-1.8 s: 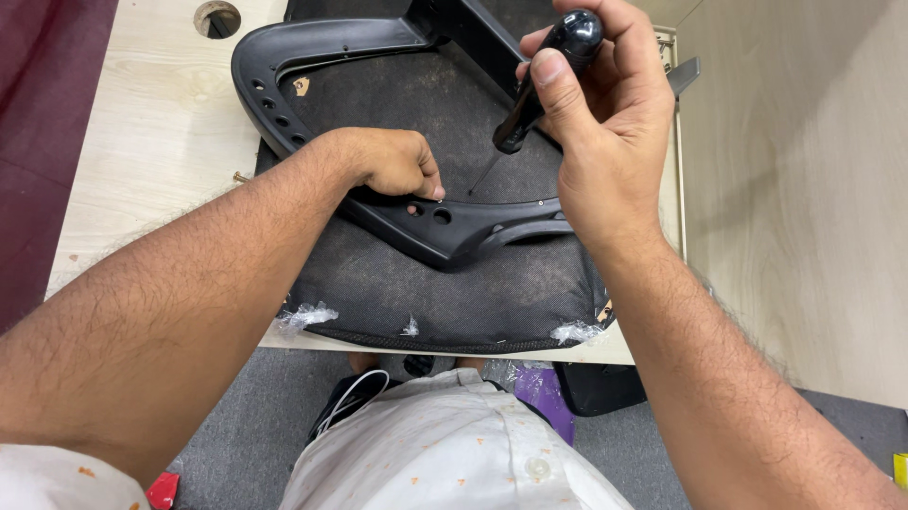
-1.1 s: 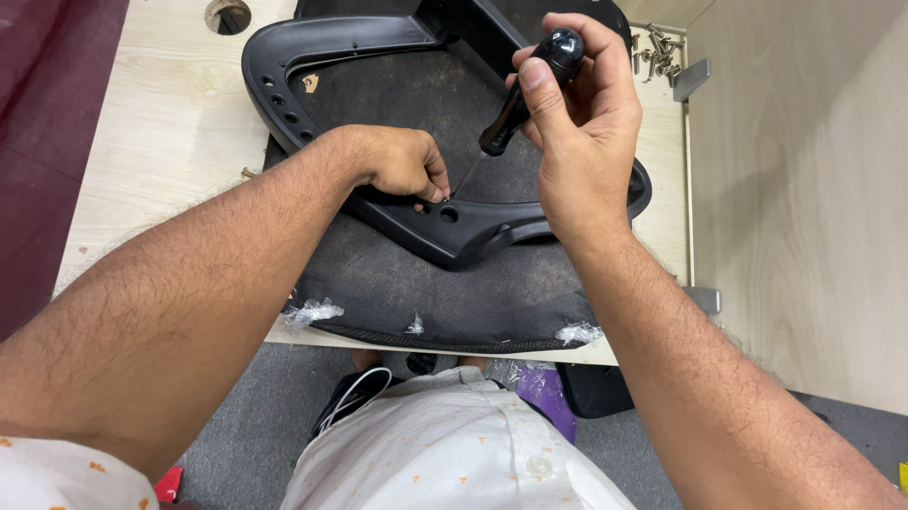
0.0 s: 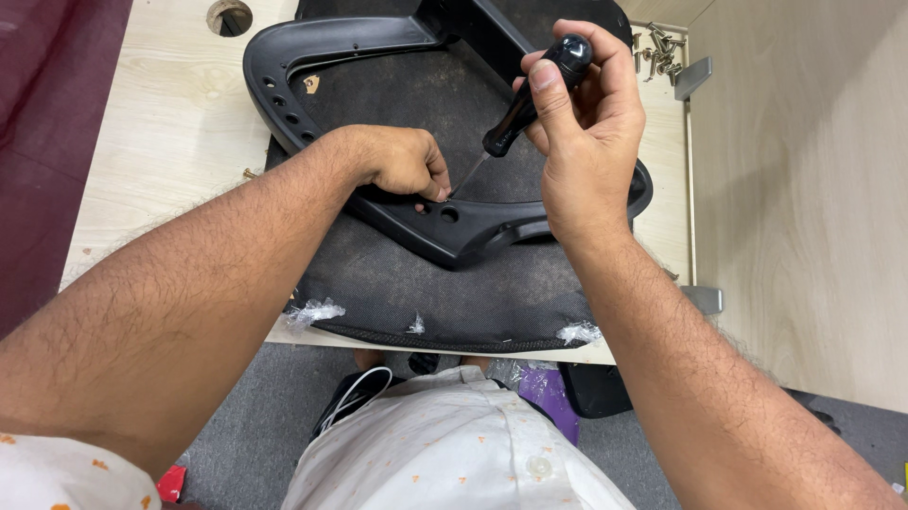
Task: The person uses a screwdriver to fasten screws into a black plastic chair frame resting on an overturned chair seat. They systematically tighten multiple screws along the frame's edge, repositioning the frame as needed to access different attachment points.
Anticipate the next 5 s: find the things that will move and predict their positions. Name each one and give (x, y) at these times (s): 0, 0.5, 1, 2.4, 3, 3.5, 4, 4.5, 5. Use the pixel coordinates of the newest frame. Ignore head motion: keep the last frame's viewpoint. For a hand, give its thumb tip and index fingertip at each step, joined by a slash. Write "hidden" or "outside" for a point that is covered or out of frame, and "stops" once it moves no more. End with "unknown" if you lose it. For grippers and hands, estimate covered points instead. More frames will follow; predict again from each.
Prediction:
black-handled screwdriver: (528, 106) (534, 108) (537, 106) (487, 108) (492, 127) (481, 130) (487, 134) (459, 133) (492, 152)
right hand: (542, 70)/(559, 33) (552, 67)/(568, 37) (557, 67)/(576, 38) (488, 69)/outside (491, 83)/(490, 25) (476, 127)/(475, 66) (474, 142)/(473, 67) (451, 117)/(423, 29) (473, 111)/(488, 87)

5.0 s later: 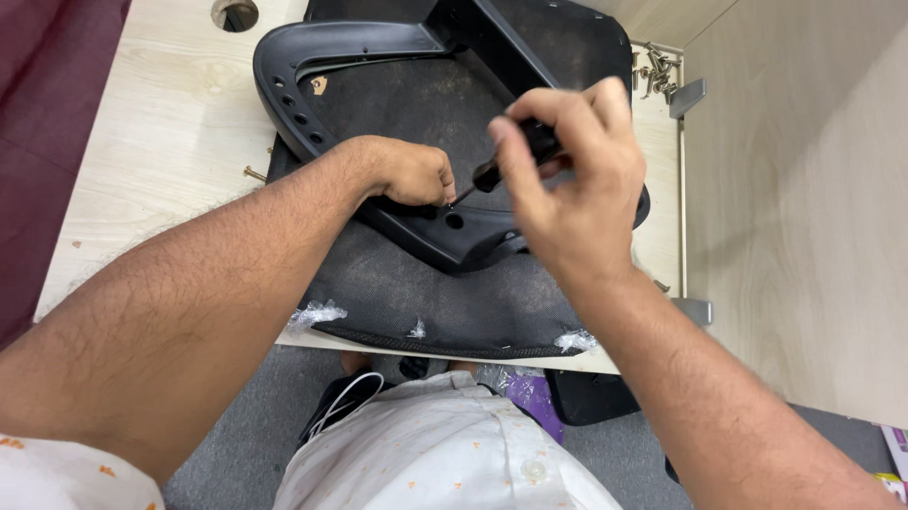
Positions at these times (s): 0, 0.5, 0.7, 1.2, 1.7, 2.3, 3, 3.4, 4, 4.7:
black-handled screwdriver: (514, 156) (494, 140) (485, 142) (489, 155) (508, 141) (489, 136) (492, 121) (501, 132) (520, 134) (510, 123)
left hand: (445, 202)/(450, 201) (441, 200)/(436, 215) (441, 198)/(435, 214) (449, 202)/(444, 206) (450, 199)/(448, 201) (440, 196)/(433, 209) (443, 195)/(434, 211) (451, 194)/(446, 196) stops
right hand: (498, 115)/(514, 92) (467, 138)/(478, 69) (480, 135)/(468, 67) (451, 167)/(468, 116) (502, 104)/(498, 71) (464, 156)/(458, 111) (477, 110)/(493, 46) (472, 102)/(486, 64) (513, 99)/(517, 77) (498, 116)/(499, 65)

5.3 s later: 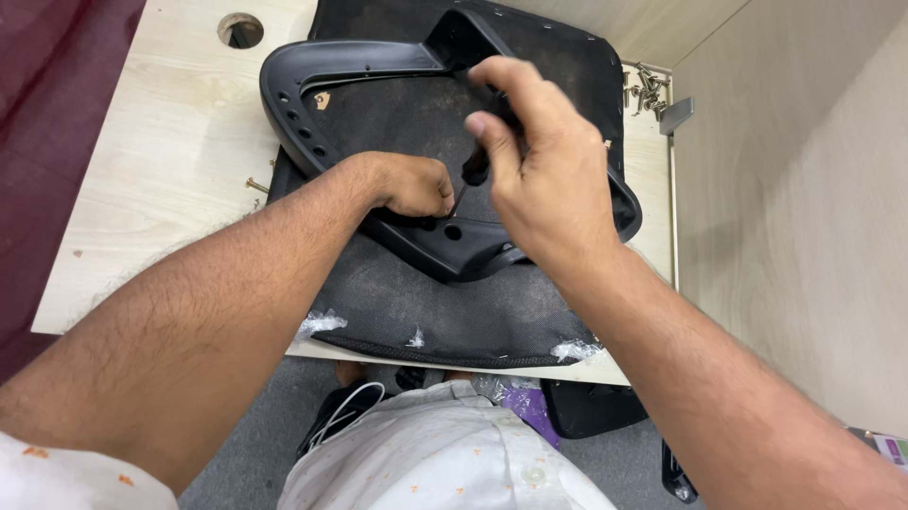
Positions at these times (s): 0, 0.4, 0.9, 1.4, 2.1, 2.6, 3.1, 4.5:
black-handled screwdriver: (490, 142) (513, 145) (505, 135) (489, 130) (670, 147) (552, 265) (599, 220) (596, 192)
black plastic armrest frame: (454, 246) (454, 245) (452, 245) (455, 246) (452, 241) (475, 241) (512, 225) (520, 212)
small silver screw: (451, 217) (452, 216) (454, 215) (454, 214) (521, 193) stops
left hand: (445, 213)/(443, 218) (440, 209)/(449, 211) (443, 214)/(447, 217) (436, 212)/(440, 224) (416, 197)/(400, 190) (429, 199)/(403, 198) (473, 205)/(447, 202) (436, 199)/(423, 209)
right hand: (478, 124)/(482, 79) (507, 140)/(521, 97) (497, 128)/(509, 87) (464, 114)/(484, 78) (649, 140)/(674, 73) (518, 262)/(544, 223) (568, 229)/(584, 186) (563, 210)/(587, 167)

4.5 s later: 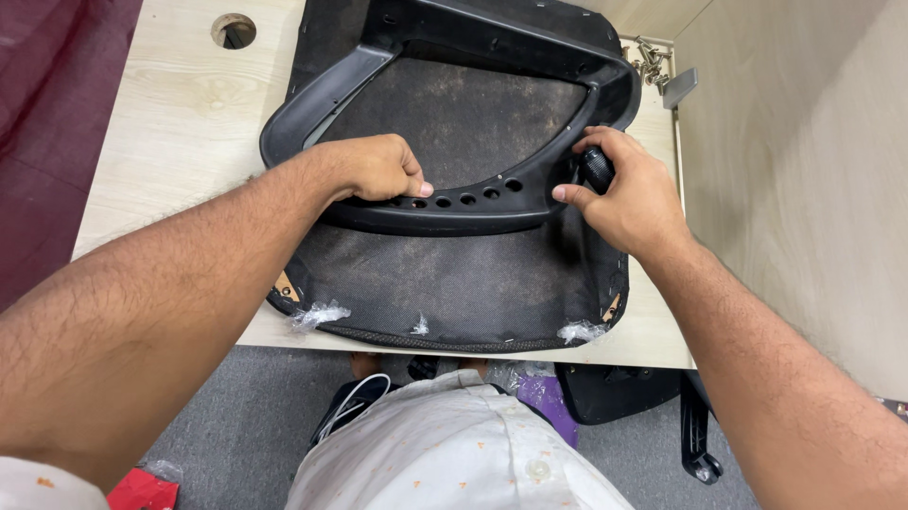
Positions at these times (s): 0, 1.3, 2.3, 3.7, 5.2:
black-handled screwdriver: (593, 177) (594, 180) (589, 182) (554, 221) (545, 229)
black plastic armrest frame: (516, 201) (518, 202) (535, 202) (516, 208) (507, 210)
small silver screw: hidden hidden hidden (430, 180) (429, 200)
left hand: (431, 192)/(419, 202) (423, 186)/(433, 194) (265, 160)/(254, 155) (421, 184)/(430, 179) (425, 196)/(426, 195)
right hand: (559, 197)/(583, 151) (559, 199)/(585, 151) (555, 197)/(575, 150) (522, 229)/(537, 188) (514, 240)/(531, 200)

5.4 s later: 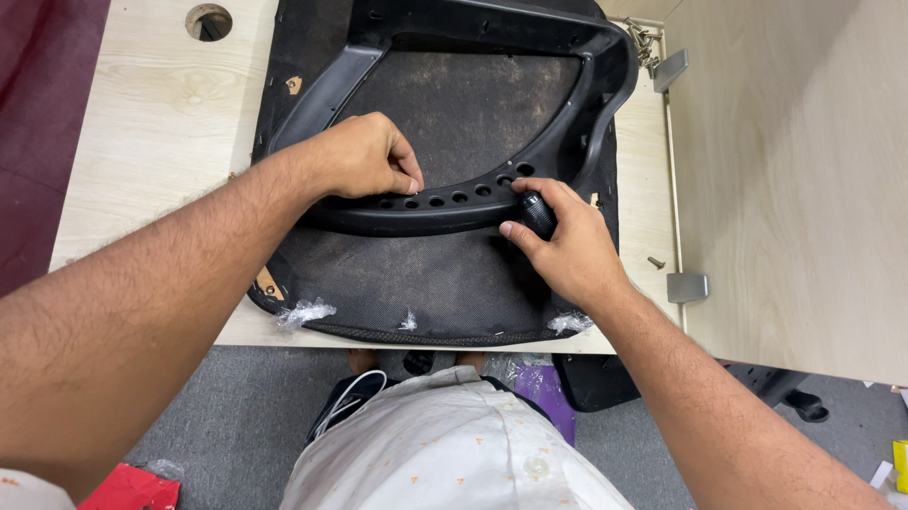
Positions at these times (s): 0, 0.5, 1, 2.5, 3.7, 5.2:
black-handled screwdriver: (535, 217) (534, 216) (536, 218) (470, 86) (458, 85) (437, 103)
left hand: (415, 190)/(415, 185) (417, 186)/(415, 187) (414, 187)/(412, 200) (412, 190)/(409, 198) (410, 194)/(412, 195) (408, 194)/(403, 207)
right hand: (501, 229)/(517, 185) (503, 231)/(517, 187) (503, 231)/(517, 187) (470, 53)/(508, 4) (450, 68)/outside (438, 64)/outside

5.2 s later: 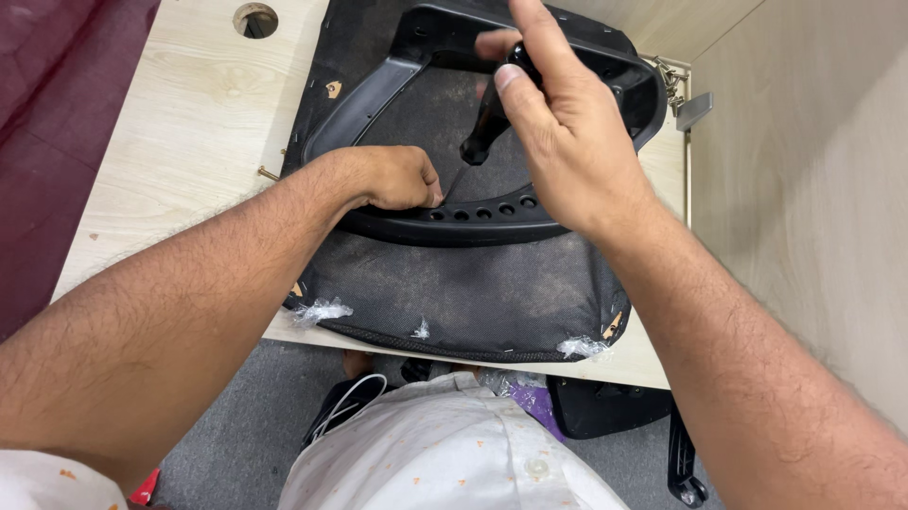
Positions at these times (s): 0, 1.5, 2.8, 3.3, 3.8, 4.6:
black-handled screwdriver: (494, 111) (487, 101) (473, 93) (469, 98) stops
right hand: (502, 74)/outside (488, 80)/outside (466, 82)/outside (461, 86)/(455, 16) (465, 86)/(466, 38) (443, 78)/(462, 40)

